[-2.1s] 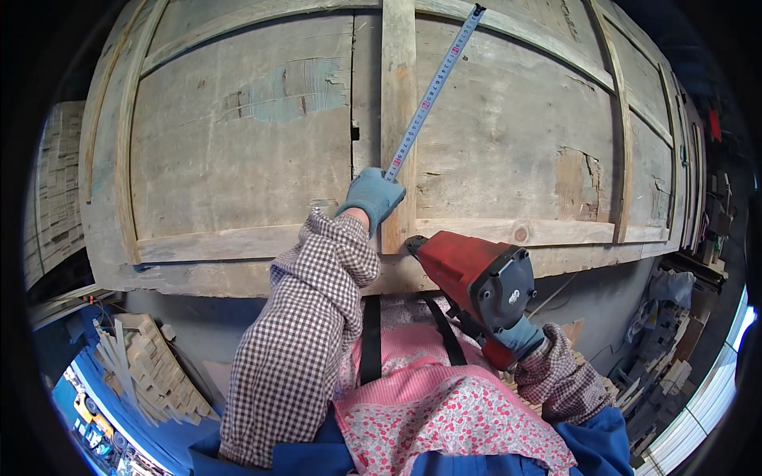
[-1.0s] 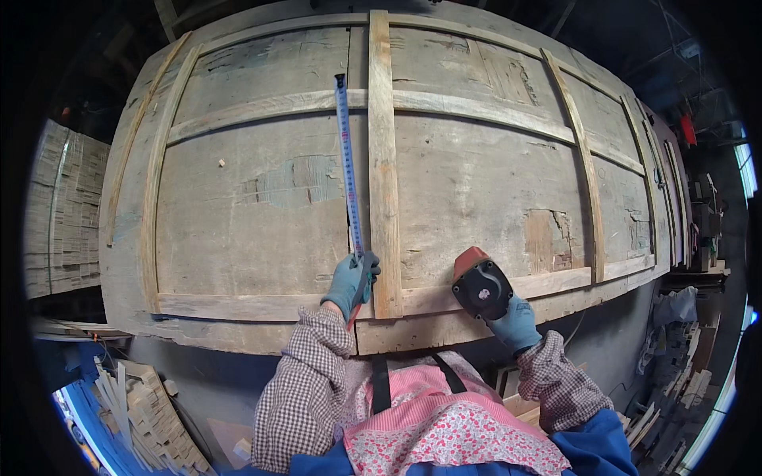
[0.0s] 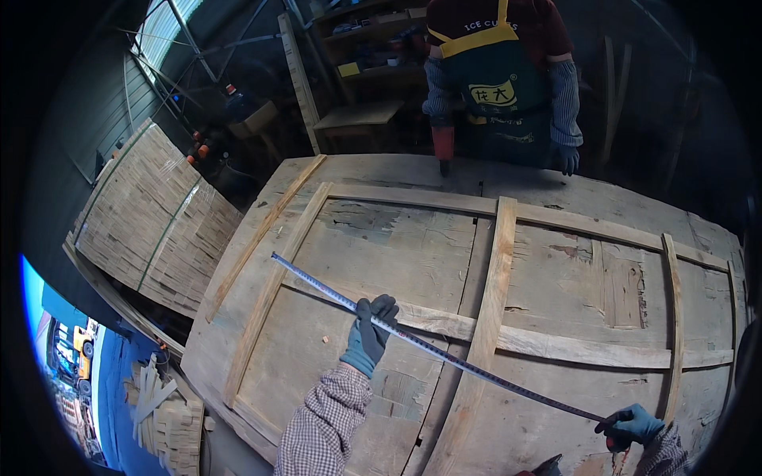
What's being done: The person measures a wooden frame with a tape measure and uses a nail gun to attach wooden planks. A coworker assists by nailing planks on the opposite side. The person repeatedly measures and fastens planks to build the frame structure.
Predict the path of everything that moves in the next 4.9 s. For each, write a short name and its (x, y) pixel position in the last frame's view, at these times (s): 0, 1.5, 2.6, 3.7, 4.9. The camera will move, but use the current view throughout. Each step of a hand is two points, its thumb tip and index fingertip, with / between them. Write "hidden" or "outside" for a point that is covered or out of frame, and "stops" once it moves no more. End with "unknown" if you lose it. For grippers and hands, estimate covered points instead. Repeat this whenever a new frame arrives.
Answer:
tape measure with blue-white blade: (617, 431) (620, 267) (605, 254) (604, 242) (604, 239)
left hand: (368, 298)/(391, 294) (439, 313)/(435, 298) stops
right hand: (613, 429)/(604, 429) (620, 275)/(615, 271) (602, 247)/(600, 251) (600, 236)/(598, 238) (601, 235)/(601, 233)

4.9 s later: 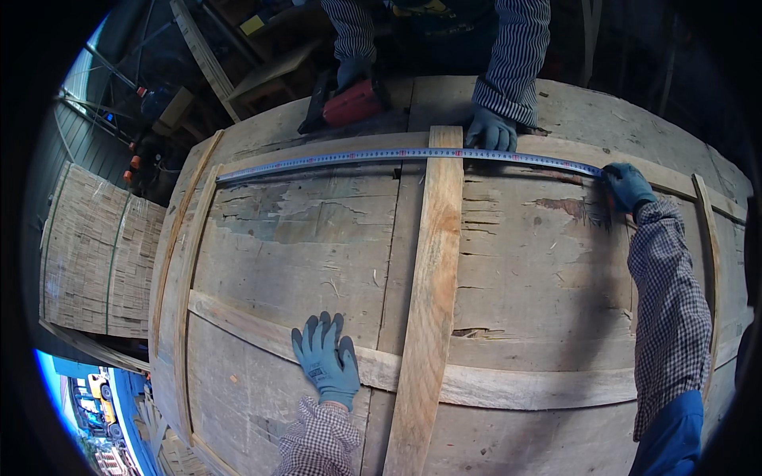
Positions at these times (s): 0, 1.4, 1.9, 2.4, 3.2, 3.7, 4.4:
tape measure with blue-white blade: (612, 181) (611, 181) (610, 181) (608, 180) (609, 177) (623, 195) hidden
right hand: (607, 174)/(606, 171) (608, 172)/(606, 169) (607, 172)/(605, 171) (606, 174)/(606, 170) (606, 168)/(608, 176) (619, 192)/(617, 191) outside

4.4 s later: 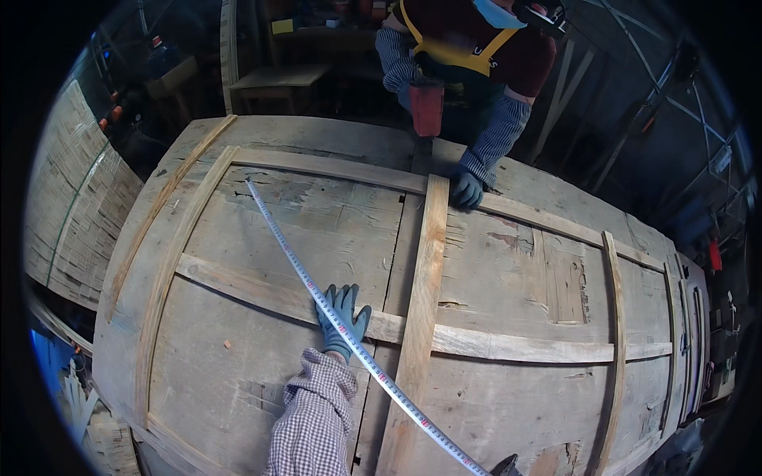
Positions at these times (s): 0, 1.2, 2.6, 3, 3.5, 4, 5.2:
red pneumatic nail gun: (505, 468) (505, 468) (505, 468) (505, 468) (505, 468) outside outside
left hand: (365, 313)/(353, 291) outside unknown

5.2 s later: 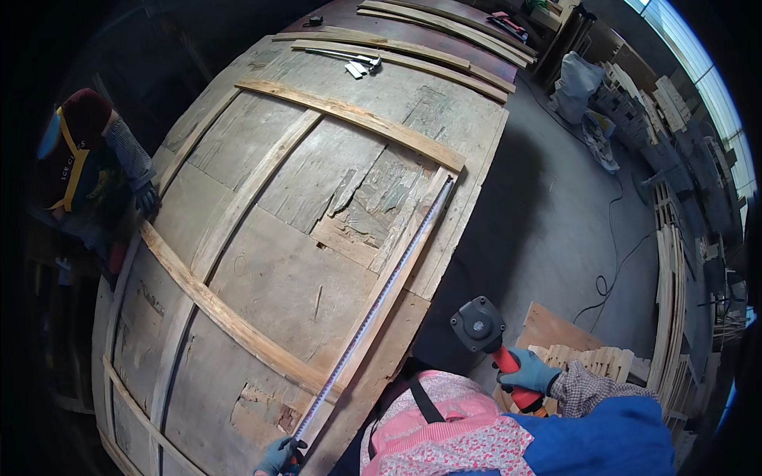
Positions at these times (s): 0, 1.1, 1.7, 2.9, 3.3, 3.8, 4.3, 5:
tape measure with blue-white blade: (289, 457) (304, 429) (304, 431) (307, 426) stops
red pneumatic nail gun: (486, 334) (432, 365) (437, 376) (386, 404) (386, 403) (388, 402) (383, 407) (374, 408)
left hand: (297, 442)/(304, 448) (306, 418)/(313, 424) stops
right hand: (501, 380)/(500, 364) (462, 400)/(458, 383) (464, 407)/(458, 385) (424, 430)/(412, 405) (424, 429)/(411, 407) (430, 426)/(417, 409) (427, 433)/(412, 407) (418, 432)/(400, 411)

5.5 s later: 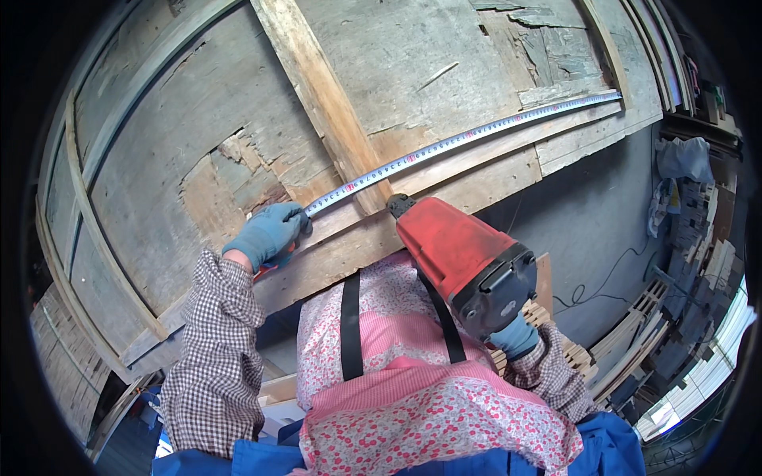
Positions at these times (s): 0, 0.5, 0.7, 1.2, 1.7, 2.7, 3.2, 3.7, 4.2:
tape measure with blue-white blade: (296, 228) (296, 228) (296, 227) (299, 226) (299, 227) (277, 233) (287, 228) (293, 226) (295, 226)
red pneumatic nail gun: (467, 262) (464, 265) (464, 264) (473, 256) (489, 264) (403, 307) (415, 299) (422, 295) (447, 297)
right hand: (457, 315)/(455, 279) (456, 317)/(451, 281) (457, 317)/(453, 279) (459, 312)/(461, 273) (471, 324)/(478, 281) (430, 333)/(438, 281) (436, 334)/(445, 275) (440, 336)/(447, 276) (459, 336)/(464, 279)

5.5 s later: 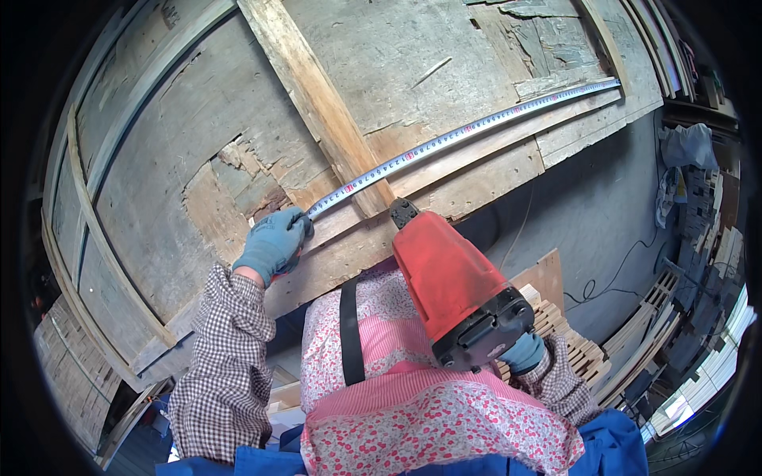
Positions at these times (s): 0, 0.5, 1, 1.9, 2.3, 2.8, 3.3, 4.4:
tape measure with blue-white blade: hidden (302, 229) (303, 230) (306, 226) (308, 226) (310, 225) (265, 256) (167, 48)
red pneumatic nail gun: (458, 290) (410, 305) (425, 309) (463, 248) (455, 245) (452, 254) (527, 185) (444, 58)
right hand: (467, 340)/(463, 292) (435, 349)/(430, 280) (449, 346)/(443, 286) (466, 306)/(461, 263) (455, 306)/(455, 265) (455, 308)/(454, 268) (538, 239)/(546, 192) outside

